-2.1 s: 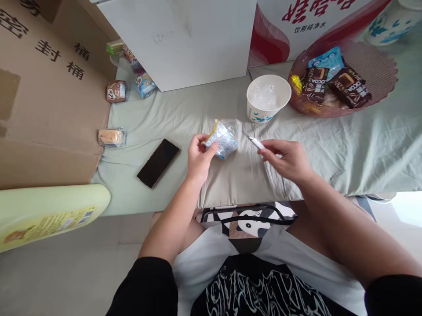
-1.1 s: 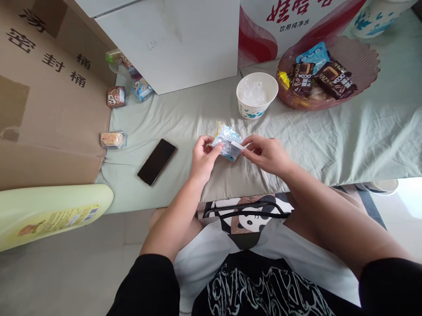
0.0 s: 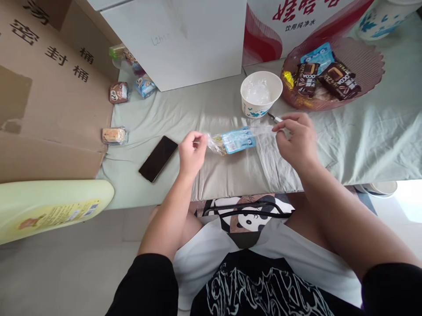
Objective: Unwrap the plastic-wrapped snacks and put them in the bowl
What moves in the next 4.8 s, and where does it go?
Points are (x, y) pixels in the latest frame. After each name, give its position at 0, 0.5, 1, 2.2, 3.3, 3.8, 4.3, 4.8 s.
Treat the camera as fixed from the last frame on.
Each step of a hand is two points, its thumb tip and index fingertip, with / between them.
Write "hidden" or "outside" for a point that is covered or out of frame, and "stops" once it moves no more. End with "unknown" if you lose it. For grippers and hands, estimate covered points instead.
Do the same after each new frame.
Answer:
clear plastic wrap: (237, 137) (236, 142) (216, 145) (199, 139) (218, 143) (219, 146) (216, 151) (228, 164)
yellow and blue snack packets: (234, 141) (234, 145) (237, 141) (246, 137) (326, 53) stops
left hand: (205, 137)/(204, 142) (218, 150)/(220, 147) (209, 130)/(205, 140) (172, 136)/(169, 139) (186, 138)/(183, 143) (201, 152)/(199, 144) (180, 144)/(181, 141) (202, 181)/(207, 156)
right hand: (281, 131)/(272, 132) (245, 156)/(240, 157) (240, 147)/(242, 136) (247, 138)/(250, 127) (246, 149)/(248, 153) (241, 158)/(241, 143) (253, 155)/(257, 146) (261, 173)/(258, 178)

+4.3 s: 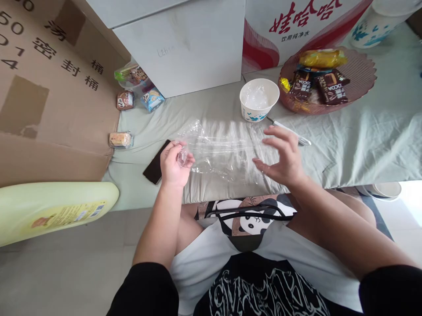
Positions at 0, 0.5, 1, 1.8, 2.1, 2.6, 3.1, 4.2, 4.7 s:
clear plastic wrap: (218, 154) (229, 165) (238, 149) (233, 139) (233, 139) (230, 141) (233, 142) (219, 158) (217, 159)
black smartphone: (156, 165) (156, 165) (156, 165) (156, 165) (156, 165) (156, 165) (156, 165) (162, 160) (163, 161)
left hand: (183, 147)/(184, 145) (204, 183)/(209, 158) (222, 177)/(222, 179) (201, 141)/(194, 134) (193, 138)/(195, 135) (191, 137)/(191, 129) (195, 139)/(193, 127) (194, 143)/(196, 141) (222, 161)/(228, 159)
right hand: (253, 157)/(256, 149) (260, 174)/(257, 179) (265, 143)/(267, 158) (267, 138)/(278, 120) (274, 134)/(281, 116) (267, 139)/(270, 120) (272, 132)/(270, 124) (242, 178)/(230, 175) (247, 170)/(233, 156)

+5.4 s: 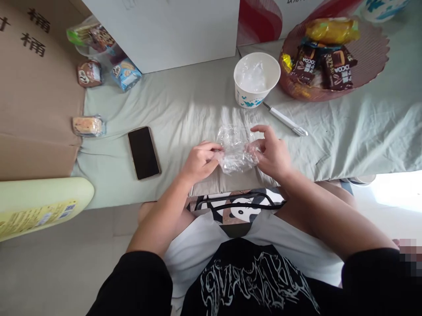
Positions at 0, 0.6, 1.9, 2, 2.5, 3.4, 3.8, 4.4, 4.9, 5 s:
clear plastic wrap: (236, 149) (233, 136) (227, 144) (228, 143) (227, 137) (231, 145) (262, 98) (261, 87) (260, 80) (260, 80)
left hand: (224, 155)/(219, 168) (212, 141)/(209, 140) (222, 154)/(222, 148) (216, 147)/(218, 147) (208, 141)/(211, 141) (220, 153)/(213, 139) (288, 107)/(269, 110) unknown
right hand: (248, 149)/(248, 136) (260, 126)/(265, 120) (236, 154)/(234, 153) (237, 154)/(234, 149) (231, 160)/(220, 158) (250, 144)/(249, 154) (270, 114)/(263, 119) (318, 75)/(304, 79) (284, 111)/(278, 112) (267, 128)/(265, 126)

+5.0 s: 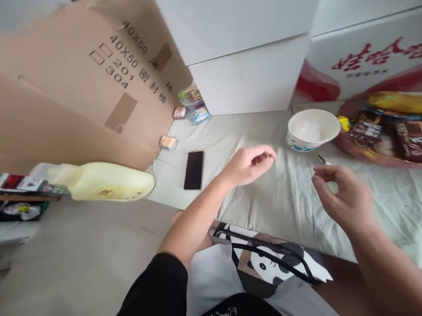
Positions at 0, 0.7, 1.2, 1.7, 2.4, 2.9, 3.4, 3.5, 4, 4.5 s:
white utility knife: (328, 164) (328, 164) (328, 164) (328, 164) (328, 164) (297, 175) (314, 177) (318, 166) (338, 179) (338, 179)
blue snack packets: (200, 115) (197, 115) (236, 156) (285, 164) (252, 158) (252, 158) (244, 157) (245, 156) (262, 171) (263, 169)
clear plastic wrap: (200, 115) (197, 115) (234, 156) (283, 162) (252, 160) (252, 157) (244, 156) (245, 154) (258, 170) (263, 168)
left hand: (279, 154)/(278, 159) (178, 140)/(183, 154) (210, 150)/(211, 160) (255, 168)/(253, 161) (250, 168)/(251, 163) (250, 167)/(246, 153) (245, 160)/(234, 149) (246, 162)/(237, 152) (232, 156)/(229, 158) (242, 165)/(243, 160)
right hand: (315, 177)/(312, 174) (197, 128)/(194, 122) (245, 171)/(244, 167) (289, 167)/(300, 153) (294, 171)/(292, 165) (297, 178)/(290, 176) (308, 179)/(305, 172) (308, 179)/(307, 168) (296, 179)/(289, 177) (292, 179)/(291, 173)

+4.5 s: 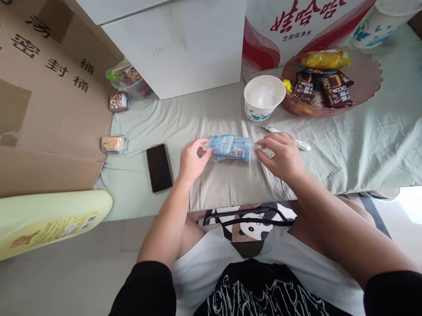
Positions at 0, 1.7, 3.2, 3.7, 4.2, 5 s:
blue snack packets: (230, 148) (305, 103) (315, 87) stops
clear plastic wrap: (230, 147) (216, 144) (229, 151) (218, 160) (228, 153) (233, 150)
left hand: (210, 150)/(210, 145) (182, 146)/(179, 147) (199, 145)/(194, 150) (179, 154)/(162, 146) (197, 165)/(200, 165) (202, 155)/(194, 142)
right hand: (258, 149)/(255, 144) (301, 116)/(304, 100) (257, 152)/(260, 152) (252, 178)/(257, 185) (256, 164)/(259, 147) (266, 143)/(268, 147)

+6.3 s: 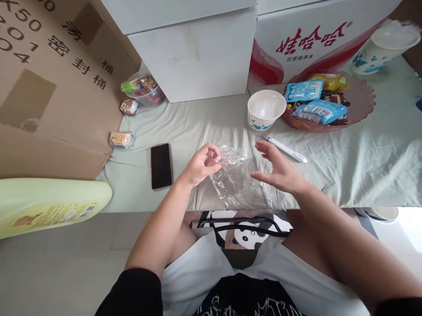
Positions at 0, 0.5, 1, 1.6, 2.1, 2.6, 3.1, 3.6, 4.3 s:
clear plastic wrap: (236, 178) (235, 163) (237, 162) (233, 165) (239, 171) (230, 170) (234, 159) (234, 159) (262, 127)
left hand: (223, 168)/(216, 157) (232, 163)/(232, 158) (218, 162)/(221, 164) (222, 177)/(230, 163) (224, 176)/(230, 162) (227, 159)/(224, 148) (223, 151)/(219, 152) (220, 159)/(217, 154) (257, 124)/(255, 123)
right hand: (251, 172)/(249, 151) (239, 159)/(241, 156) (251, 158)/(252, 165) (244, 160)/(245, 140) (278, 147)/(272, 135) (244, 155)/(249, 157) (240, 154)/(246, 158) (247, 154)/(251, 160) (280, 136)/(277, 136)

